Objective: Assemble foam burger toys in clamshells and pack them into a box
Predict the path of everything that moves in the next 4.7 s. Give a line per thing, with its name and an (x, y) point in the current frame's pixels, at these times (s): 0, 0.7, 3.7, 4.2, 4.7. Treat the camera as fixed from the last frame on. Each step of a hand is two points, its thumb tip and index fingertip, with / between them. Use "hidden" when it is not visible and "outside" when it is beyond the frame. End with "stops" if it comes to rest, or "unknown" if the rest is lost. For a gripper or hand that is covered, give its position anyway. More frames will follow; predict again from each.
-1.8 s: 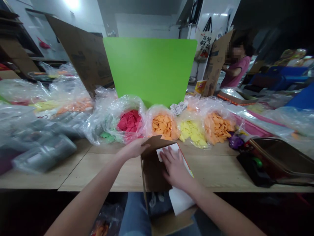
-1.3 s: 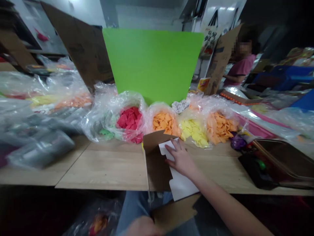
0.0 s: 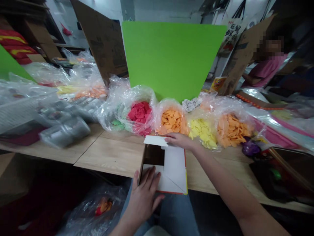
printed cardboard display box: (164, 166) (162, 165) (165, 138) stops
left hand: (159, 192)/(161, 173) (148, 189)/(145, 175) unknown
right hand: (165, 140)/(165, 137) (159, 148)/(163, 138) outside unknown

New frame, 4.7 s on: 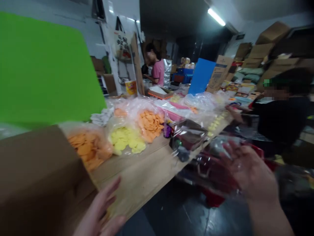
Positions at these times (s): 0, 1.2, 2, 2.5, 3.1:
printed cardboard display box: (47, 187) (47, 187) (56, 225) (95, 211) (93, 209)
clear plastic divider tray: (206, 161) (28, 218) outside (99, 228) (100, 230)
right hand: (246, 151)/(237, 139) (110, 182)/(117, 165) (59, 202)/(54, 180) (89, 199)/(88, 194) (90, 207)/(80, 200)

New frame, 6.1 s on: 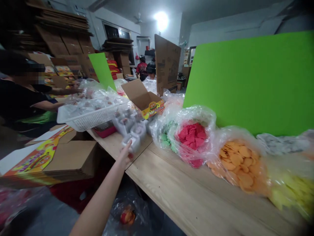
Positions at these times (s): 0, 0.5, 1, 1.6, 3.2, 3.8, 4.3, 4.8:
stack of clear clamshells: hidden hidden hidden (237, 202) (262, 220) (234, 207) (199, 186) (203, 188)

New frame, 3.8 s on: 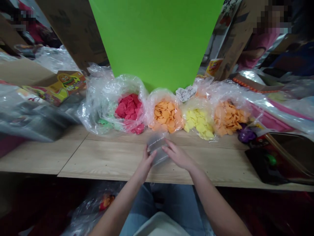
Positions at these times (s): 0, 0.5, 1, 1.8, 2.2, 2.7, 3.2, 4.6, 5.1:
stack of clear clamshells: (158, 148) (138, 148) (142, 148) (134, 147) (131, 148) stops
clear clamshell with white label: hidden hidden hidden hidden (151, 150) (200, 166) (249, 169) stops
left hand: (156, 152)/(149, 145) (128, 151)/(128, 146) (135, 153)/(131, 146) (127, 162)/(111, 146) (145, 145)/(145, 136) (192, 159)/(192, 158) (196, 159)/(196, 149) unknown
right hand: (164, 148)/(161, 141) (148, 139)/(152, 134) (153, 137)/(155, 137) (143, 134)/(146, 137) (162, 142)/(167, 143) (211, 157)/(214, 160) (252, 155)/(259, 154) (210, 167)/(208, 160) (173, 159)/(171, 147)

